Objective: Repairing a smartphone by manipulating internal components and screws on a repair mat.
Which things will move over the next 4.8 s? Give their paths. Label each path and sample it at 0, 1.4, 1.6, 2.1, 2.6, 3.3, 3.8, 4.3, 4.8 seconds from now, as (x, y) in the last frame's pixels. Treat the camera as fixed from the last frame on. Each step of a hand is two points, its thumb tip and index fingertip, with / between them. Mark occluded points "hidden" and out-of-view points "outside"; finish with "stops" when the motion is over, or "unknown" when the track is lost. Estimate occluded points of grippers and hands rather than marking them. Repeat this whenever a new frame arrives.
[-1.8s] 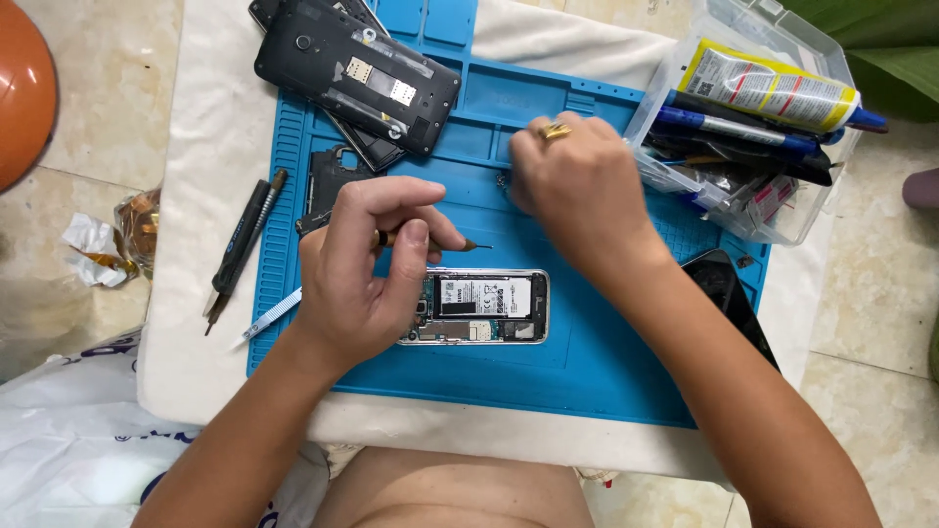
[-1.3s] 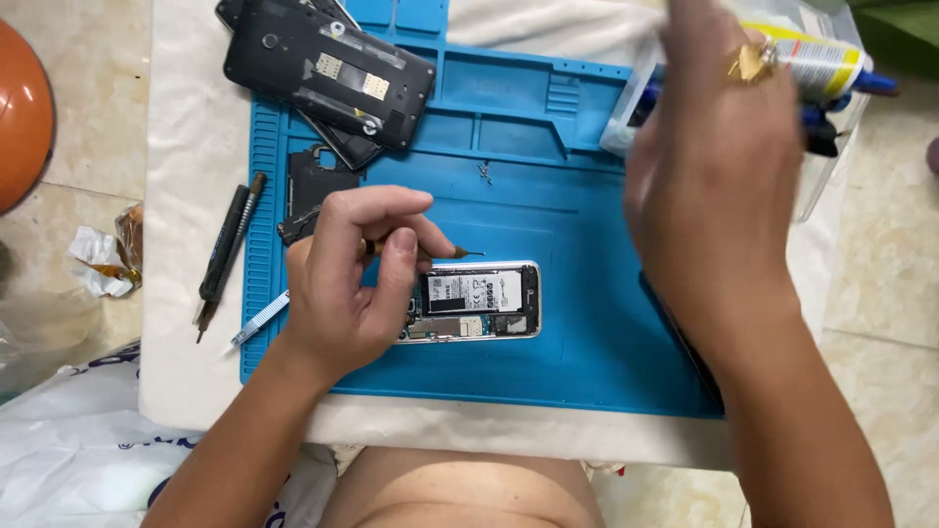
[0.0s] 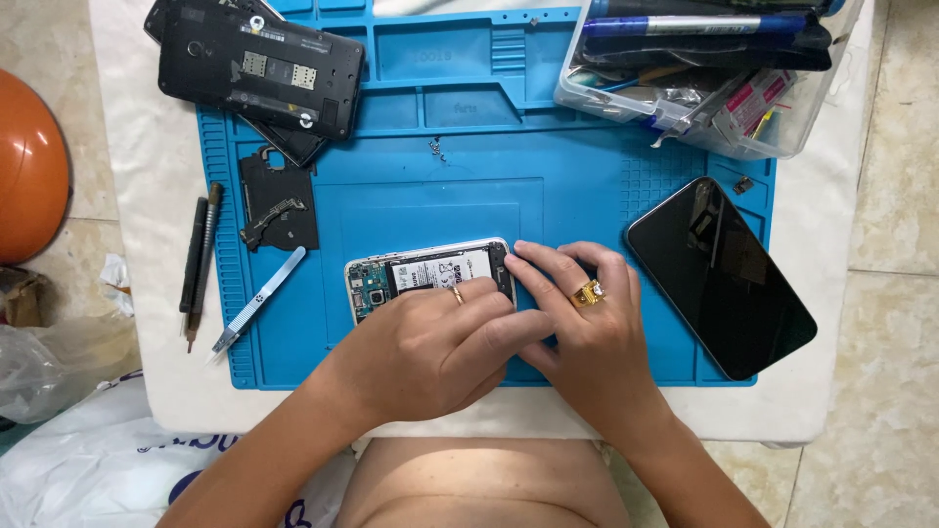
opened white-framed smartphone: (430, 282) (422, 283) (418, 282) (418, 283) (414, 283) (412, 297) (413, 295) (397, 296) (358, 300)
black inner cover plate: (277, 197) (277, 197) (277, 197) (277, 197) (277, 197) (288, 194) (295, 236) (239, 203) (438, 292)
left hand: (511, 332)/(548, 315) (537, 329)/(586, 321) (527, 323)/(574, 318) (514, 318)/(568, 312) (515, 334)/(533, 348) (303, 198)/(244, 149) (274, 189)/(246, 169) (155, 173)/(181, 147) (379, 295)/(365, 227)
right hand: (509, 305)/(510, 259) (510, 298)/(509, 257) (515, 296)/(510, 258) (519, 294)/(515, 263) (515, 306)/(508, 258) (484, 328)/(474, 245) (486, 329)/(479, 246) (457, 321)/(461, 243) (486, 298)/(469, 259)

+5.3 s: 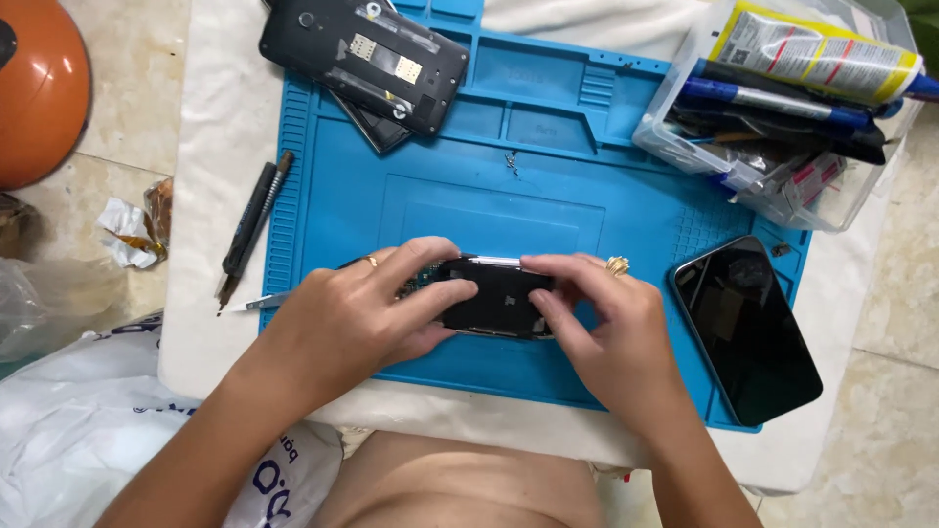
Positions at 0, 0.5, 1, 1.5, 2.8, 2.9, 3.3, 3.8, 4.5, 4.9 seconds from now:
opened white-framed smartphone: (484, 296) (482, 296) (483, 294) (483, 297) (464, 300) (459, 306) (479, 340) (515, 365) (533, 366) (540, 353)
black inner cover plate: (494, 298) (471, 300) (472, 297) (471, 297) (459, 299) (455, 307) (476, 339) (515, 366) (534, 365) (538, 349)
left hand: (448, 306)/(461, 288) (428, 327)/(437, 298) (419, 327)/(435, 293) (423, 336)/(434, 289) (437, 326)/(430, 252) (441, 329)/(430, 277) (457, 332)/(454, 291) (490, 341)/(491, 339) (518, 333)/(474, 342) (516, 332)/(484, 348)
right hand: (537, 294)/(522, 266) (538, 317)/(531, 287) (536, 323)/(518, 303) (527, 339)/(490, 320) (479, 343)/(501, 313) (478, 345)/(487, 296) (488, 357)/(535, 360) (540, 329)/(525, 346) (560, 302)/(537, 328) (575, 298)/(544, 302)

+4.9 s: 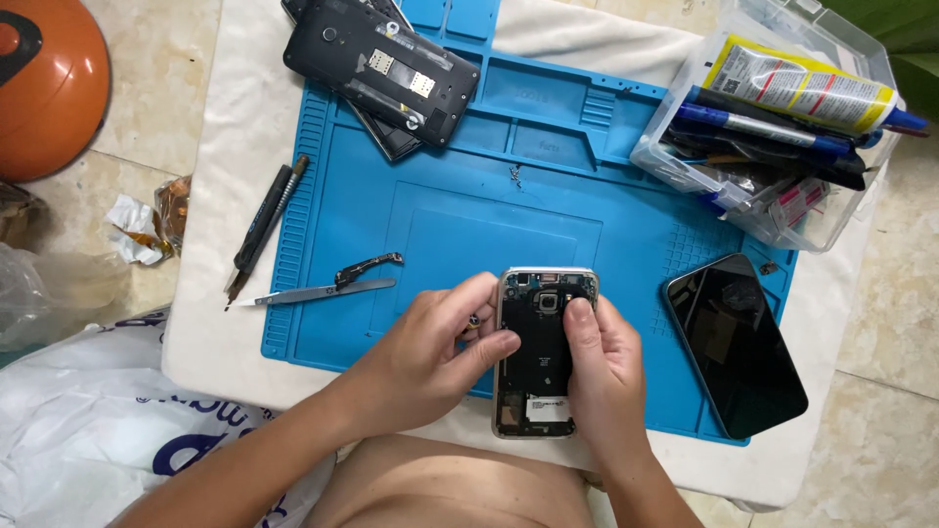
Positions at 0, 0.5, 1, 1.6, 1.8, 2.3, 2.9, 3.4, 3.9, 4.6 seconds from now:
opened white-framed smartphone: (541, 353) (556, 347) (554, 352) (559, 350) (549, 337) (497, 319) (520, 320) stops
gold precision screwdriver: hidden hidden hidden hidden (366, 197) (453, 169) (484, 160) (492, 198) stops
black inner cover plate: (540, 351) (555, 343) (553, 348) (554, 349) (546, 335) (496, 321) (535, 319) stops
left hand: (520, 332)/(489, 346) (526, 361)/(514, 355) (535, 359)/(526, 342) (499, 323)/(495, 317) (396, 176)/(417, 163) (477, 162)/(479, 184) (503, 154)/(503, 169) (496, 181)/(502, 196) (500, 187)/(503, 200) (500, 191)/(503, 203)
right hand: (576, 303)/(546, 308) (599, 305)/(564, 303) (601, 299)/(564, 299) (576, 302)/(581, 337) (542, 300)/(554, 304) (477, 303)/(480, 261) (517, 265)/(527, 260) (524, 254)/(533, 245) (529, 252)/(536, 255) (522, 254)/(538, 255)

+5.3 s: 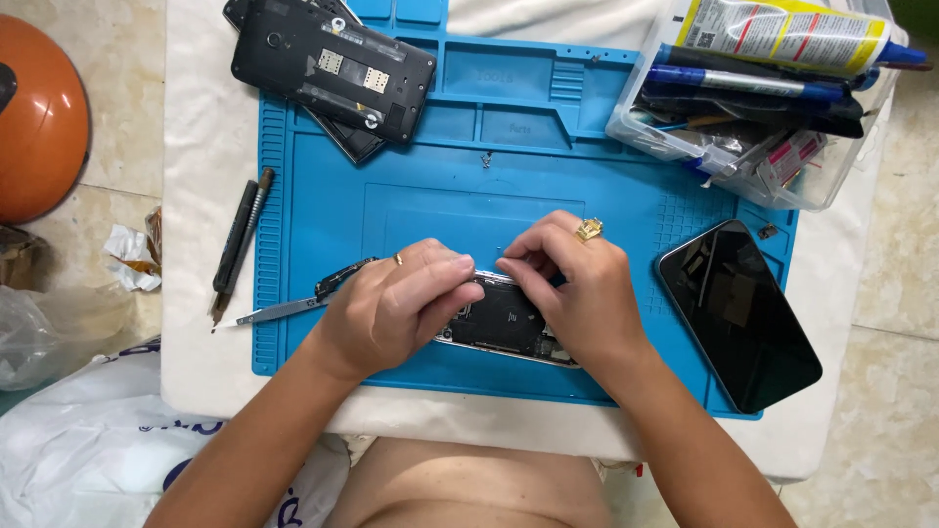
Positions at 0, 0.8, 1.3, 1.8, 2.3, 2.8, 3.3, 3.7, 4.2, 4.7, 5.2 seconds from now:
left hand: (472, 286)/(466, 261) (482, 289)/(485, 272) (505, 304)/(442, 311) (460, 276)/(511, 286) (459, 287)/(512, 282) (491, 281)/(533, 249) (465, 276)/(508, 233) (436, 248)/(450, 226) (441, 253)/(455, 232) (447, 255)/(459, 230) (465, 367)/(479, 360)
right hand: (503, 258)/(510, 256) (496, 270)/(504, 267) (490, 268)/(506, 270) (520, 264)/(512, 268) (531, 263)/(515, 262) (537, 254)/(520, 260) (507, 253)/(522, 260) (491, 267)/(507, 270) (492, 267)/(509, 269) (493, 268)/(509, 271) (517, 269)/(519, 263)

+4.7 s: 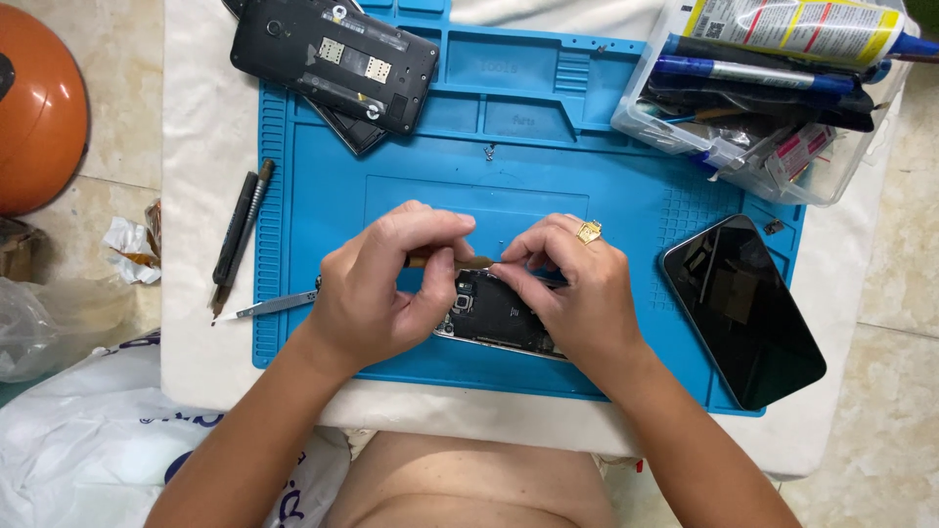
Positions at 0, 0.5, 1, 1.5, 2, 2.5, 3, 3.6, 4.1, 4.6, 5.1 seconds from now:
gold precision screwdriver: (458, 263) hidden hidden hidden hidden hidden hidden hidden (481, 335) stops
tiny screw: (500, 242) (500, 242) (500, 242) hidden hidden hidden hidden hidden (503, 321) (500, 326) hidden
left hand: (449, 248)/(462, 222) (466, 361)/(481, 355) (469, 364)/(482, 360) (492, 362)/(496, 379) (492, 375)/(547, 362) (499, 377)/(545, 360) (486, 372)/(535, 356) (486, 371)/(530, 364) (448, 375)/(471, 350) (465, 373)/(485, 351) (458, 368)/(480, 347)
right hand: (495, 262)/(512, 264) (519, 263)/(521, 257) (538, 237)/(542, 239) (503, 248)/(503, 229) (507, 239)/(514, 258) (555, 226)/(562, 256) (522, 256)/(525, 269) (526, 270)/(532, 278) (512, 318)/(522, 318) (503, 323)/(513, 325) (500, 323)/(515, 288)

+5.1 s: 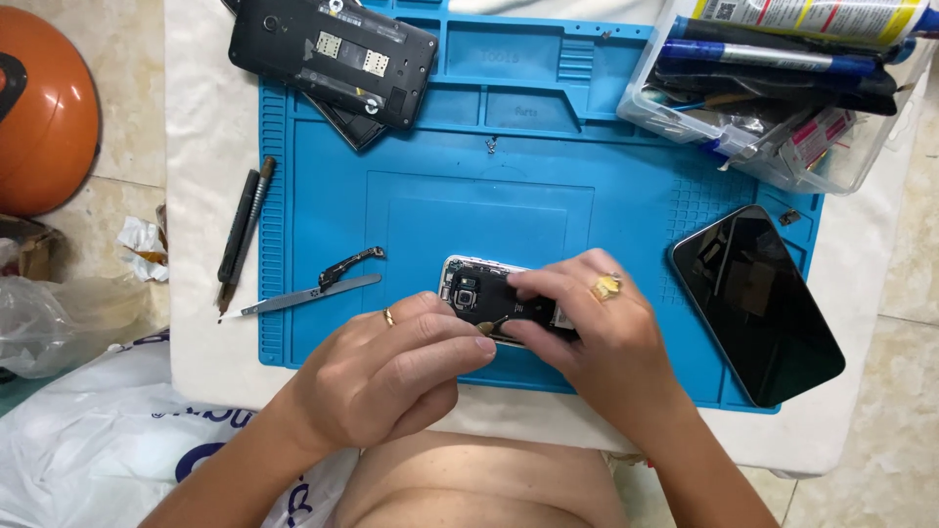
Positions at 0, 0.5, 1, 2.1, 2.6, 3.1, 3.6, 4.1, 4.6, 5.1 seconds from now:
opened white-framed smartphone: (502, 302) (506, 304) (509, 303) (503, 304) (502, 305) (508, 309) (493, 289) (494, 282) (527, 286) (529, 288)
gold precision screwdriver: (486, 329) hidden hidden hidden hidden hidden (430, 133) (438, 143) (492, 273) (500, 286)
black inner cover plate: (496, 299) (499, 303) (501, 301) (498, 301) (498, 300) (500, 307) (487, 287) (488, 280) (515, 292) (519, 294)
left hand: (459, 364)/(481, 343) (484, 366)/(513, 365) (514, 368)/(514, 383) (559, 383)/(584, 393) (534, 376)/(573, 374) (436, 273)/(468, 238) (422, 111)/(432, 67) (430, 117)/(438, 74) (475, 256)/(502, 219) (487, 274)/(517, 238)
right hand: (504, 318)/(519, 282) (515, 336)/(513, 295) (519, 334)/(519, 298) (522, 331)/(519, 305) (522, 330)/(518, 306) (526, 349)/(535, 295) (510, 328)/(490, 324) (518, 322)/(513, 320) (540, 306)/(557, 278) (546, 296)/(555, 299)

